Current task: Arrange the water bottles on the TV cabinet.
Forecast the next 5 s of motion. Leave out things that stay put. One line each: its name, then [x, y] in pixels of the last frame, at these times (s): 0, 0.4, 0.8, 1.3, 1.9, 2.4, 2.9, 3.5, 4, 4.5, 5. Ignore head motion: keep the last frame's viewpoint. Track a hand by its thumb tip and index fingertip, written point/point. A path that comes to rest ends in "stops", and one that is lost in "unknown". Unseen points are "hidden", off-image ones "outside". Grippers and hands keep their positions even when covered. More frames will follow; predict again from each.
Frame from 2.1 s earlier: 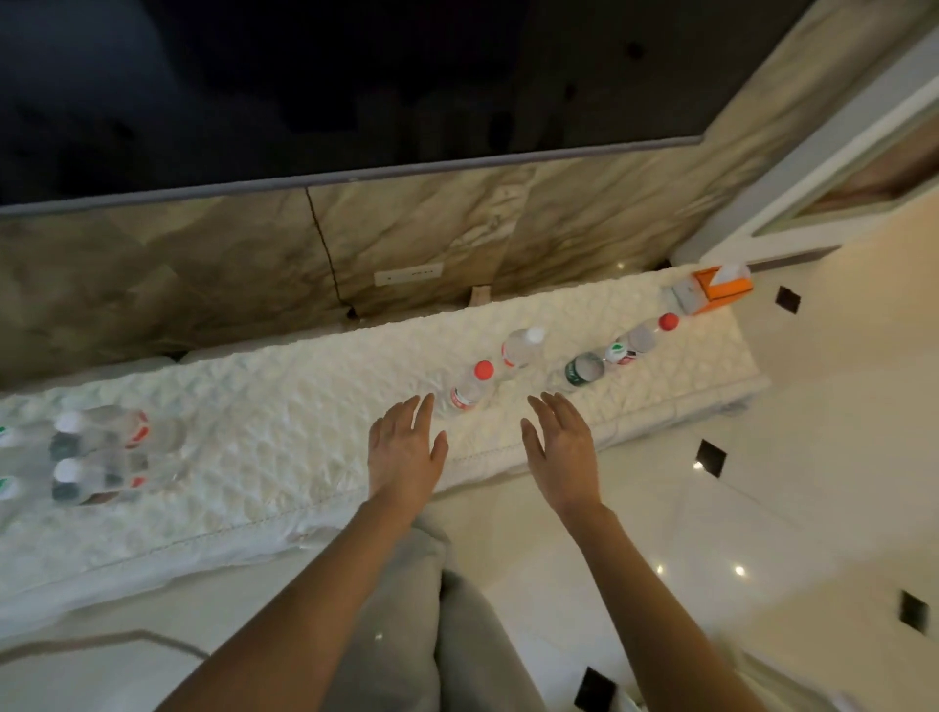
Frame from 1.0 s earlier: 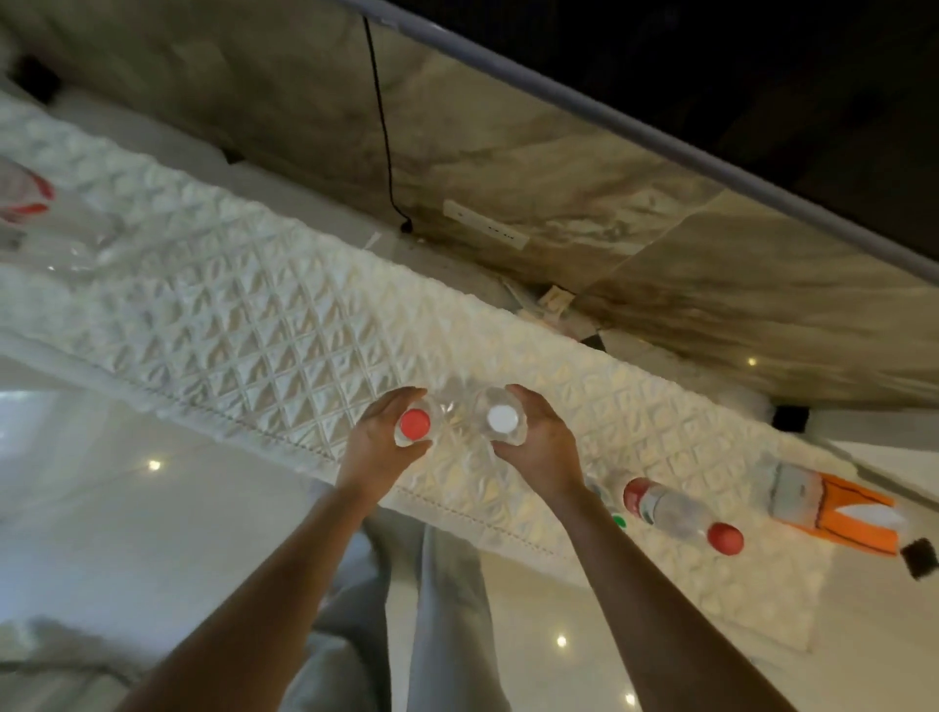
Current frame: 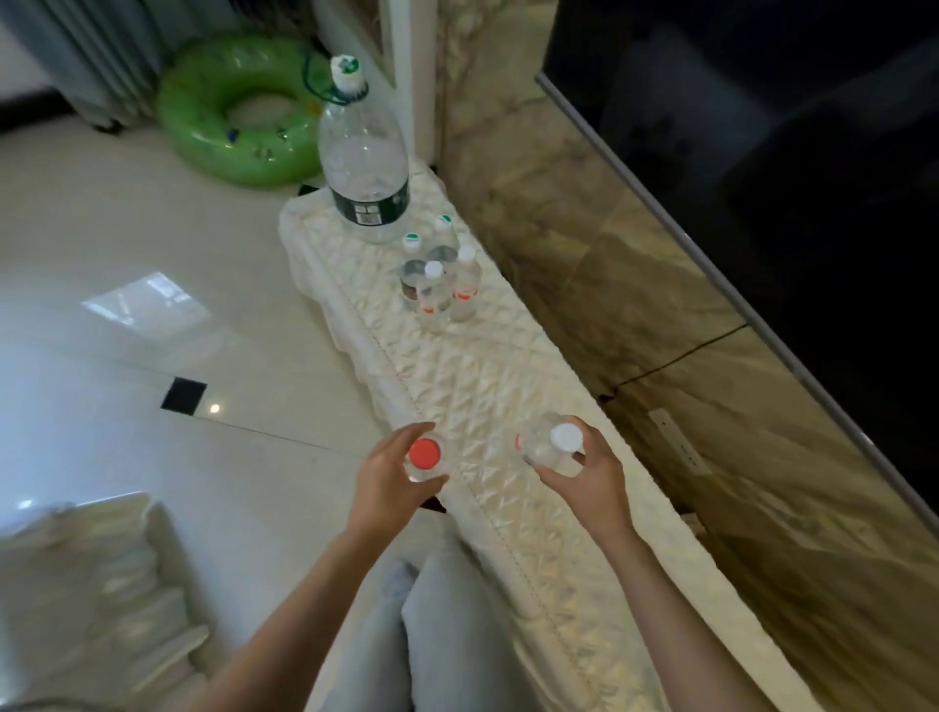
small clear bottle with red cap and red label: [427, 455] [419, 388] [447, 352] [455, 354] [452, 338] [456, 330] stops
small clear bottle with white cap: [547, 442] [498, 344] [491, 323] [492, 317] [486, 307] stops
left hand: [448, 482]/[431, 429] [434, 389]/[418, 349] [457, 350]/[446, 315] [464, 349]/[443, 321] [464, 333]/[443, 302] [463, 318]/[447, 300] [461, 308]/[448, 294] [460, 307]/[445, 293] [463, 314]/[445, 295] [448, 330]/[433, 300] [390, 415]/[386, 384]
right hand: [531, 465]/[560, 418] [485, 361]/[507, 322] [488, 339]/[494, 299] [490, 330]/[493, 293] [492, 319]/[481, 281] [483, 301]/[484, 276] [481, 295]/[480, 280] [477, 294]/[477, 278] [477, 294]/[480, 276] [496, 301]/[503, 291] [489, 425]/[510, 412]

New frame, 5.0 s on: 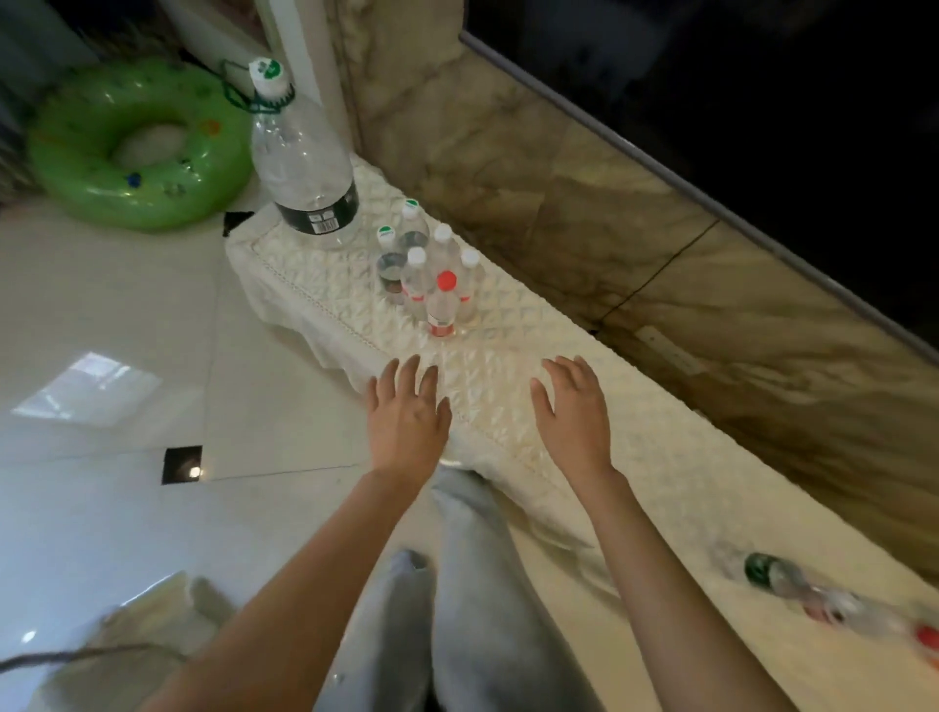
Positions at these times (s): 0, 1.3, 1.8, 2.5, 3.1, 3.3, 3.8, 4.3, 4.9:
small bottle with green-and-white cap and green label: [778, 577] [778, 577] [778, 577] [781, 585] [778, 605] [764, 604] [629, 563] [526, 422] [481, 349]
small clear bottle with red cap and red label: [873, 618] [873, 618] [873, 618] [874, 622] [902, 632] [897, 622] [750, 537] [611, 376] [531, 312]
left hand: [441, 402]/[425, 375] outside/[902, 664] [868, 638]/[863, 582] [836, 620]/[820, 574] [846, 640]/[823, 598] [843, 647]/[813, 602] [703, 606]/[669, 565] [571, 425]/[537, 396] [500, 343]/[476, 315]
right hand: [537, 381]/[548, 364] outside outside [890, 649]/[890, 603] [918, 663]/[927, 619] [917, 657]/[927, 610] [764, 569]/[767, 520] [616, 393]/[616, 353] [527, 320]/[531, 288]

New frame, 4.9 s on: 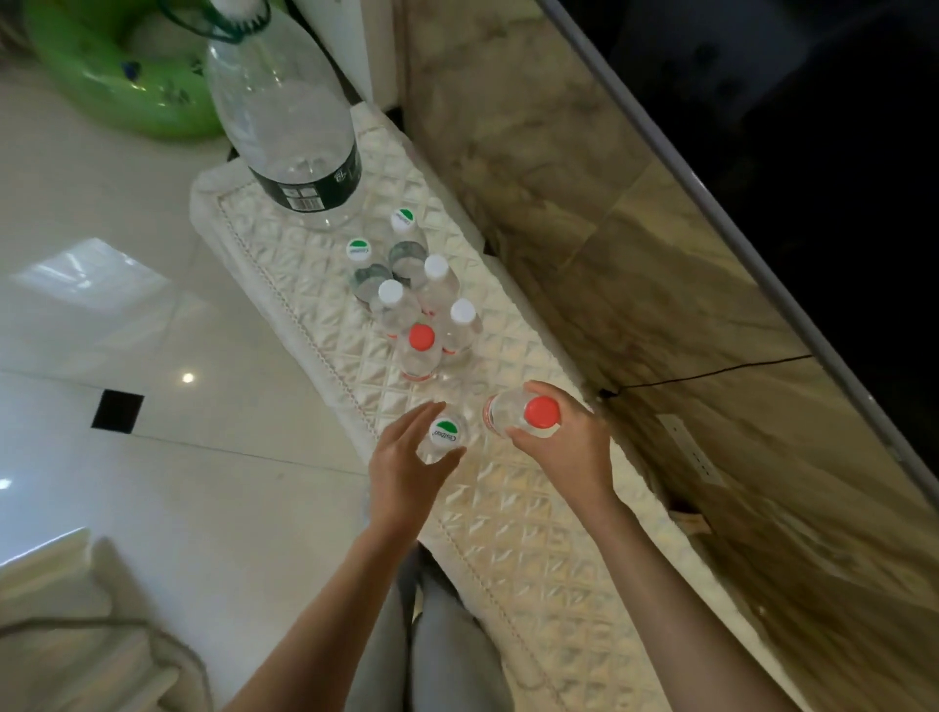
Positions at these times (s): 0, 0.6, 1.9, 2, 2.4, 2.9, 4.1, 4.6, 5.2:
small bottle with green-and-white cap and green label: [445, 433] [451, 407] [451, 392] [446, 389] stops
small clear bottle with red cap and red label: [521, 413] [491, 373] [494, 370] [492, 368] [487, 361] stops
left hand: [462, 452]/[441, 404] [469, 418]/[447, 379] [458, 403]/[443, 377] [453, 400]/[438, 374] [454, 395]/[439, 369] [462, 399]/[436, 372] [461, 408]/[428, 370] [465, 403]/[426, 372] [466, 400]/[429, 370]
right hand: [508, 433]/[526, 388] [478, 386]/[488, 348] [494, 375]/[502, 353] [494, 374]/[501, 352] [486, 366]/[490, 346] [482, 365]/[488, 335] [477, 383]/[489, 339] [475, 378]/[490, 335] [478, 375]/[489, 337]

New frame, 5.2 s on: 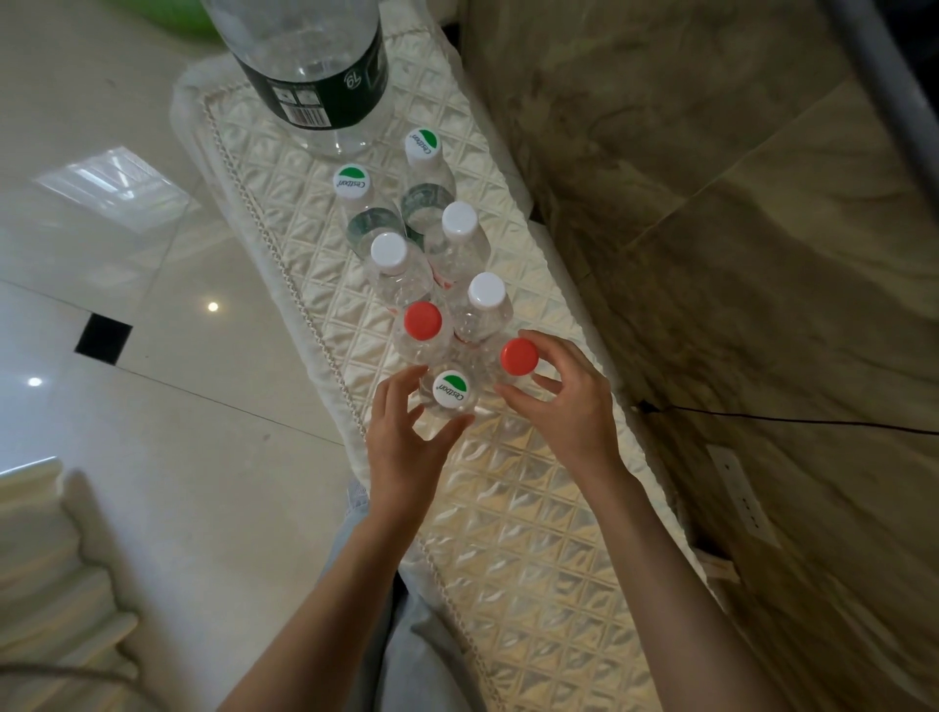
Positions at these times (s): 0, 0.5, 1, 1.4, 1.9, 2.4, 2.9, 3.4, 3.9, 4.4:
small clear bottle with white cap: [481, 310] [481, 310] [481, 310] [481, 310] [481, 310] [481, 310] [481, 310] [481, 310] [478, 295] [475, 281]
small bottle with green-and-white cap and green label: [450, 388] [450, 389] [450, 389] [445, 385] [441, 378] [429, 367] stops
left hand: [475, 416]/[430, 367] [412, 406]/[421, 354] [420, 337]/[440, 311] [419, 336]/[439, 312] [409, 332]/[435, 291] [340, 222]/[371, 191] [350, 222]/[381, 196] [429, 243]/[463, 216] [437, 239]/[474, 221] [425, 271]/[446, 219]
right hand: [497, 385]/[520, 334] [527, 401]/[556, 368] [430, 400]/[482, 373] [429, 387]/[465, 377] [421, 375]/[471, 358] [371, 274]/[406, 234] [378, 275]/[409, 241] [481, 319]/[526, 298] [466, 311]/[488, 290] [458, 297]/[492, 273]

